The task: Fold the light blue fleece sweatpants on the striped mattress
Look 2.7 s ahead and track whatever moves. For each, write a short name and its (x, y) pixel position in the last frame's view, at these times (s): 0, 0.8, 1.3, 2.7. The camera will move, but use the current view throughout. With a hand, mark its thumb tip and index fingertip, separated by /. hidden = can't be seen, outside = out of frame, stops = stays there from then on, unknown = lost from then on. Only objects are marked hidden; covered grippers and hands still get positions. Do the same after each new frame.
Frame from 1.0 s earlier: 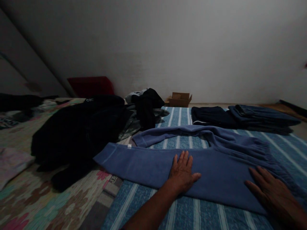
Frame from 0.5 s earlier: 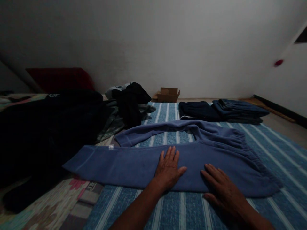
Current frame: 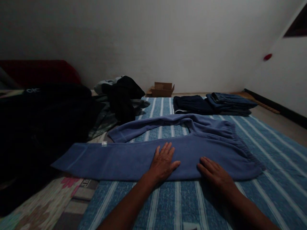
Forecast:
light blue fleece sweatpants: (180, 148) (182, 148) (180, 146) (171, 139)
left hand: (179, 163)/(175, 149) (172, 167)/(173, 172) (170, 177)/(173, 168) (131, 121)/(131, 123)
right hand: (207, 174)/(197, 167) (207, 166)/(205, 170) (204, 166)/(200, 159) (194, 126)/(191, 126)

